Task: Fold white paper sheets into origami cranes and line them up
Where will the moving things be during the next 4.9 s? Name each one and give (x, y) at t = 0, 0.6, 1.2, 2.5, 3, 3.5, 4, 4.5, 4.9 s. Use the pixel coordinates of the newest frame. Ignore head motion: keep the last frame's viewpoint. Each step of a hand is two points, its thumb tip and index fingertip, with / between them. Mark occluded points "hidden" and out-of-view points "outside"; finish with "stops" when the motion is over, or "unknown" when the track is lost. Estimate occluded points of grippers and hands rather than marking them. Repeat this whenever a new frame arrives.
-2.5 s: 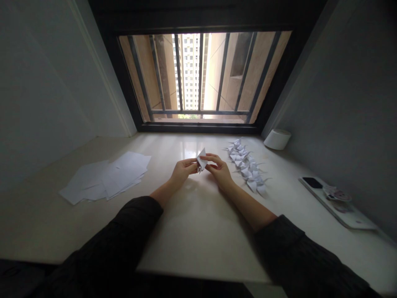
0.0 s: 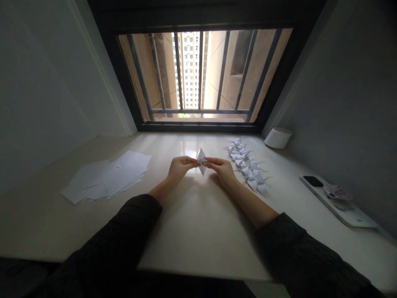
left hand: (201, 164)/(198, 162) (202, 162)/(199, 156) (203, 164)/(201, 160) (198, 157)/(199, 158) (195, 154)/(195, 155) (193, 152)/(194, 157) (198, 157)/(199, 161) (193, 154)/(196, 157) (200, 159)/(200, 163)
right hand: (205, 163)/(205, 159) (206, 160)/(207, 155) (206, 160)/(204, 157) (199, 165)/(200, 170) (198, 167)/(202, 173) (197, 167)/(202, 175) (197, 165)/(198, 171) (196, 167)/(197, 173) (201, 162)/(201, 169)

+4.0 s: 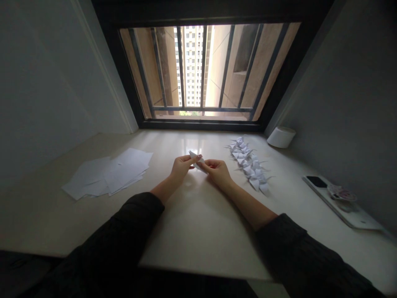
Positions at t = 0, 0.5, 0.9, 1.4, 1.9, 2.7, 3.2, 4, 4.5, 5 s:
left hand: (200, 156)/(201, 159) (194, 152)/(198, 155) (201, 157)/(201, 161) (196, 152)/(197, 157) (194, 150)/(195, 155) (198, 154)/(197, 159) (199, 155)/(200, 156) (197, 155)/(198, 156) (197, 154)/(195, 149) (200, 159)/(201, 156)
right hand: (199, 164)/(199, 169) (197, 165)/(199, 171) (202, 161)/(202, 167) (198, 164)/(201, 172) (196, 166)/(196, 172) (199, 164)/(202, 160) (204, 161)/(203, 156) stops

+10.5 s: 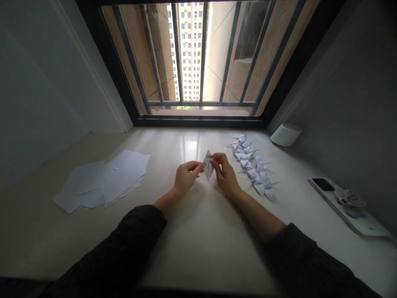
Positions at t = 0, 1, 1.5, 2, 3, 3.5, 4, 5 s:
partly folded white paper crane: (208, 165) (202, 160) stops
left hand: (205, 165)/(205, 167) (205, 165)/(204, 158) (206, 165)/(206, 163) (204, 164)/(204, 163) (203, 164)/(201, 162) stops

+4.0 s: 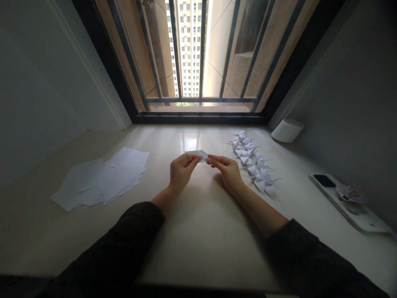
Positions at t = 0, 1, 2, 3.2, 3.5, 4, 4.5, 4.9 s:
left hand: (201, 159)/(200, 158) (201, 159)/(200, 158) (202, 160)/(199, 158) (201, 158)/(191, 162) (199, 157)/(189, 162) (200, 159)/(184, 154) (201, 160)/(186, 145) (202, 161)/(197, 149)

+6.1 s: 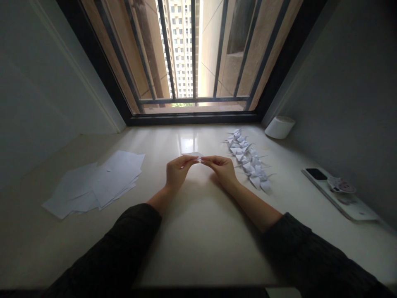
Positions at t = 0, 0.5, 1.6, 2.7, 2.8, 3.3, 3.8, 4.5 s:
left hand: (199, 162)/(198, 158) (198, 160)/(197, 157) (196, 158)/(195, 155) (193, 156)/(192, 154) (194, 156)/(193, 154) (196, 160)/(187, 149) (199, 162)/(191, 148) (198, 161)/(198, 165)

